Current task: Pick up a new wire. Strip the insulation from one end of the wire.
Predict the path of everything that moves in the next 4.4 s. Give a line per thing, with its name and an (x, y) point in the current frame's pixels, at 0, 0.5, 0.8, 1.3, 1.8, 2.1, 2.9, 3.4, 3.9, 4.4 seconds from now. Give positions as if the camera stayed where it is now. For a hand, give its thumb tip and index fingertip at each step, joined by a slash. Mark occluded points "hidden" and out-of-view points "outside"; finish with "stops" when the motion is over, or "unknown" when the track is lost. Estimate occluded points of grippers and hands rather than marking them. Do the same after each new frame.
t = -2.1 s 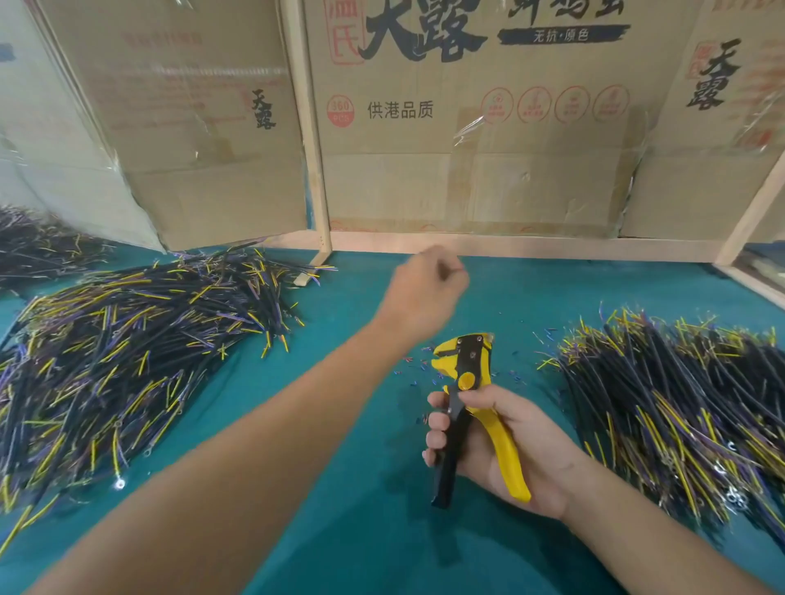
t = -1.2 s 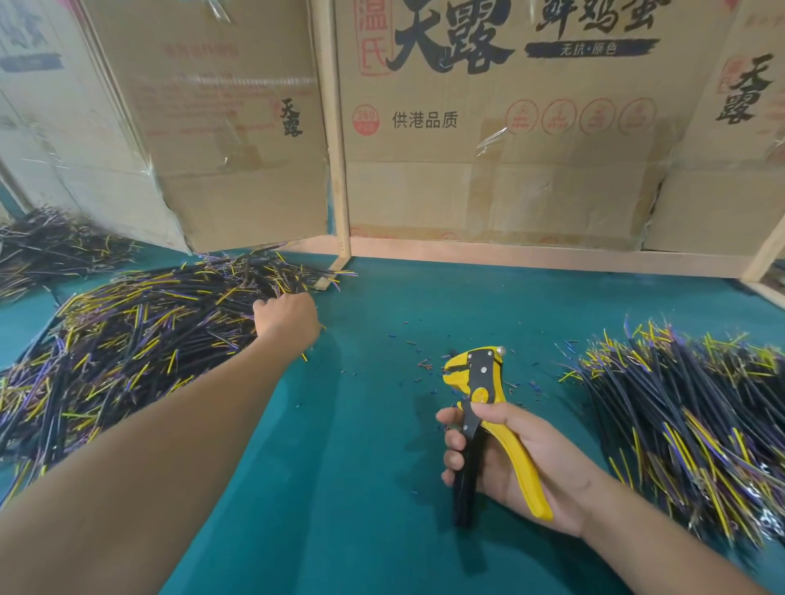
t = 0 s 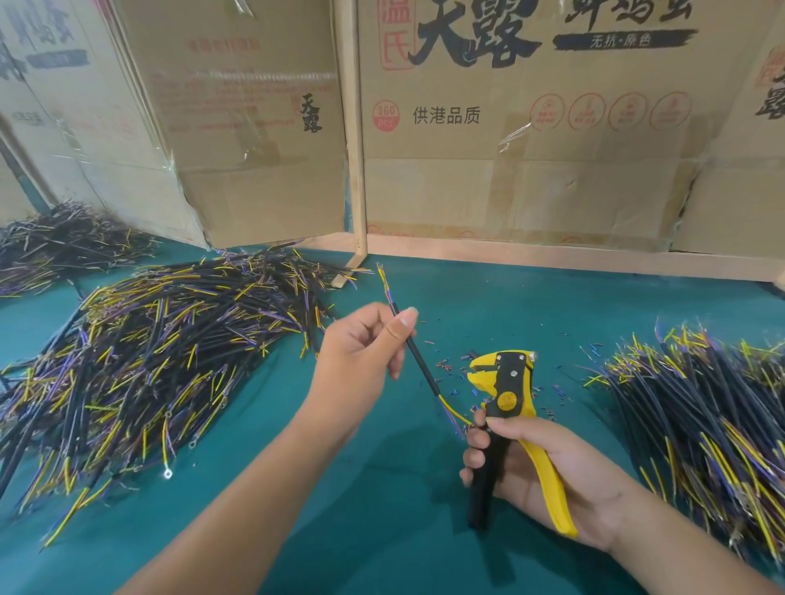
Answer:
black cable with yellow and purple leads: (417, 356) (424, 344) (426, 346) (426, 346) (379, 342) (387, 351) (381, 354) (388, 359) stops
left hand: (412, 311)/(404, 346) (402, 344)/(431, 332) (401, 345)/(434, 338) (413, 325)/(428, 339) (396, 310)/(400, 301) (399, 316)/(415, 333) (399, 334)/(406, 333) (410, 345)/(408, 339) (413, 343)/(413, 341) (417, 344)/(417, 342)
right hand: (479, 427)/(469, 421) (488, 411)/(477, 418) (493, 405)/(482, 412) (488, 412)/(474, 414) (480, 416)/(462, 424) stops

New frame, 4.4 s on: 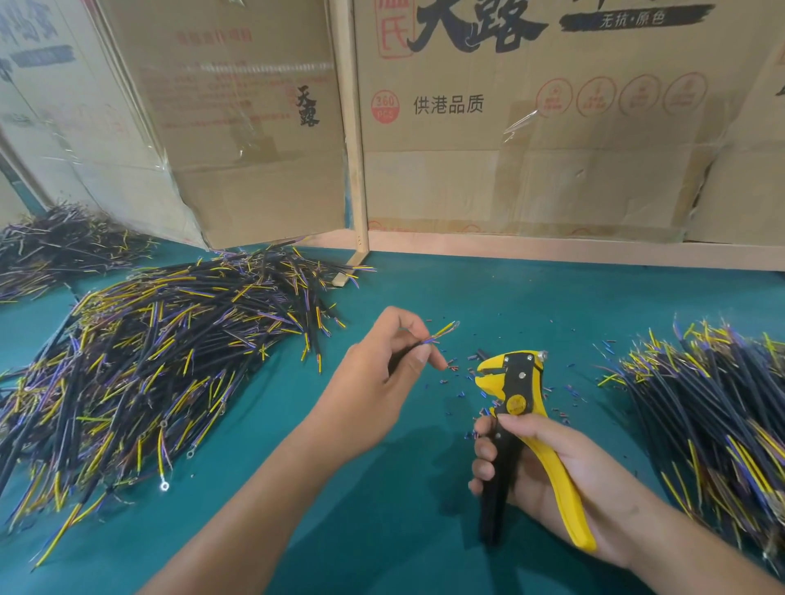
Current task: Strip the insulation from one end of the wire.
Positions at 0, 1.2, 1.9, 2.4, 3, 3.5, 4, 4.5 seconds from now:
yellow and black wire stripper: (516, 423) (517, 423) (527, 417) (522, 425) (546, 442) (546, 441) (545, 426) (555, 422)
black cable with yellow and purple leads: (394, 363) (398, 369) (413, 384) (479, 395) (499, 415) (504, 416) (400, 364) (430, 394)
left hand: (423, 347)/(423, 345) (433, 349)/(444, 355) (441, 371)/(445, 376) (464, 337)/(466, 333) (451, 365)/(455, 369) (484, 362)/(500, 379) (432, 333)/(466, 337) (469, 377)/(500, 379)
right hand: (490, 420)/(468, 433) (488, 426)/(470, 435) (493, 431)/(477, 420) (459, 430)/(465, 421) (492, 439)/(499, 432) (484, 434)/(492, 440) (509, 397)/(493, 410) (509, 400)/(503, 407)

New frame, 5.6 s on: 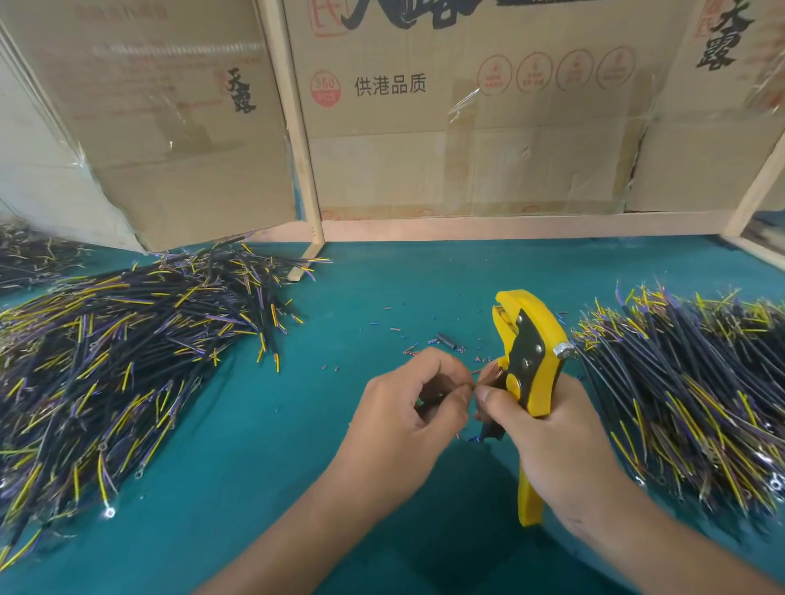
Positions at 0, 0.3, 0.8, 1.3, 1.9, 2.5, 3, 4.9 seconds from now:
black cable with yellow and purple leads: (423, 409) (420, 407) (426, 416) (430, 407) (418, 403) (407, 412) (393, 385) hidden
left hand: (464, 392)/(475, 396) (461, 404)/(459, 397) (457, 386)/(463, 388) (457, 393)/(447, 399) (459, 400)/(465, 394) (455, 410)/(453, 385) (449, 392)/(449, 389) unknown

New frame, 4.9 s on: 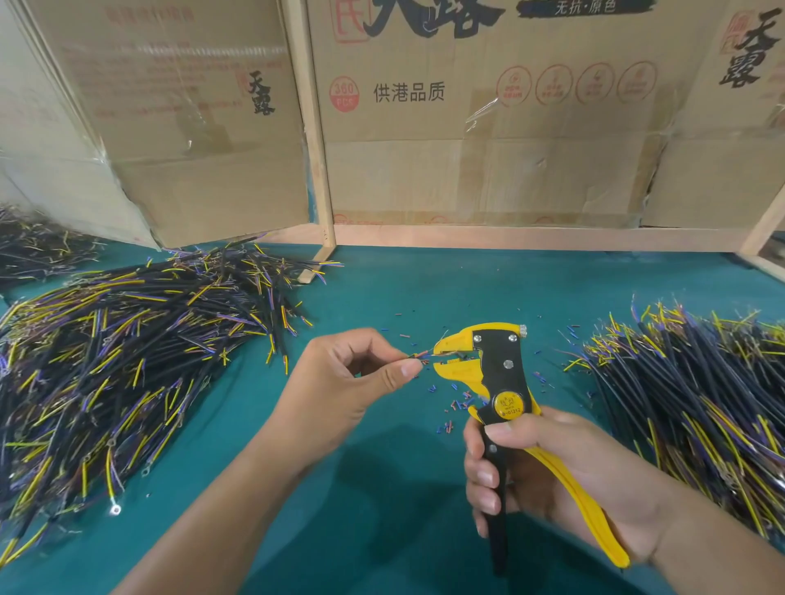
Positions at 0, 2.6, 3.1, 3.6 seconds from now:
yellow and black wire stripper: hidden hidden (524, 417) (510, 408)

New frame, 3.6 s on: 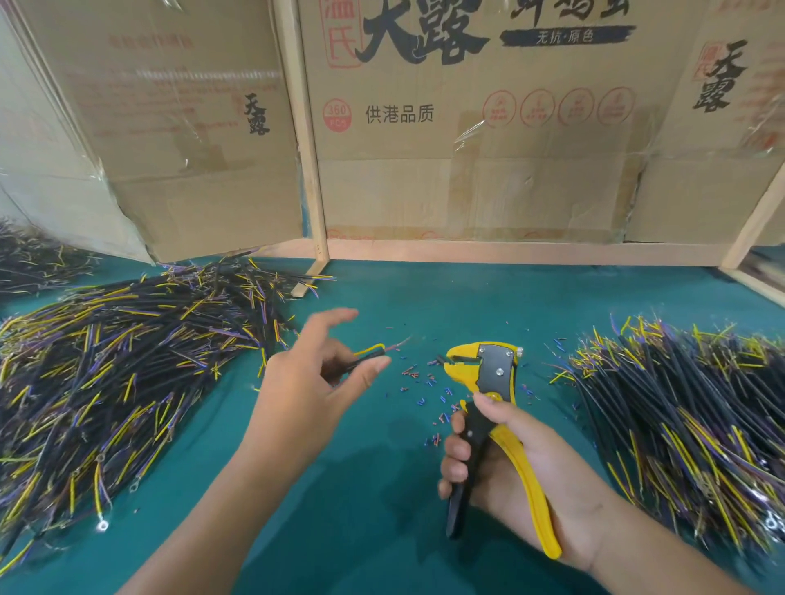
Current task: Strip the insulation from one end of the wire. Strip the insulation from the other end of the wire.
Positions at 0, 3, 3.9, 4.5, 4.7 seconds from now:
yellow and black wire stripper: (492, 421) (481, 428) stops
black cable with yellow and purple leads: hidden hidden (332, 344) (408, 448) (400, 444)
left hand: (387, 361)/(361, 332) (456, 271)/(454, 268) (317, 300)/(319, 318) (425, 379)/(414, 385) (414, 372)/(402, 380)
right hand: (463, 404)/(449, 434) (478, 419)/(474, 443) (446, 416)/(444, 444) stops

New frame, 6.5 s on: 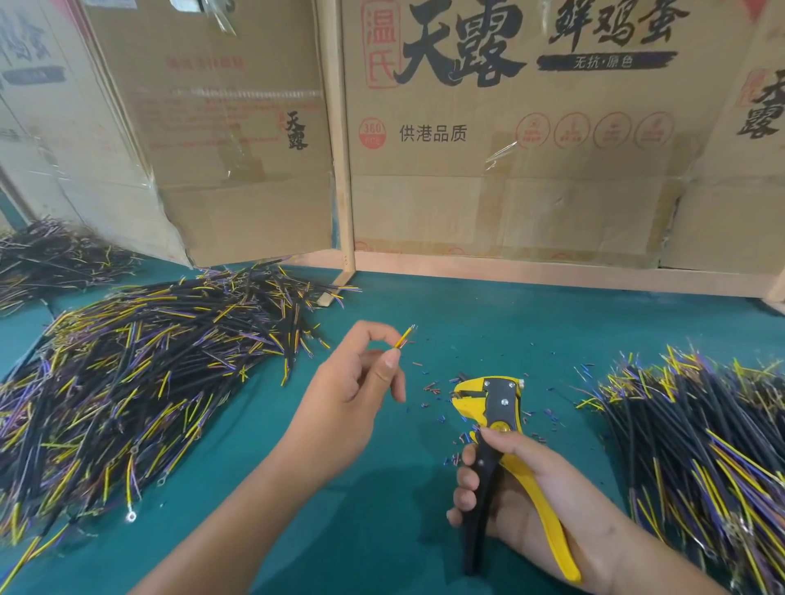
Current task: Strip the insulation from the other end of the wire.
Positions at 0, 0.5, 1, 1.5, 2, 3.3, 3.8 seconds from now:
black cable with yellow and purple leads: (365, 380) (370, 377) (373, 374) (374, 382) (379, 376) (384, 366) (374, 366)
left hand: (393, 352)/(399, 347) (390, 355)/(393, 357) (394, 372)/(397, 369) (399, 367)/(400, 376) (402, 378)/(401, 379) (392, 373)/(411, 375) (381, 375)/(382, 384)

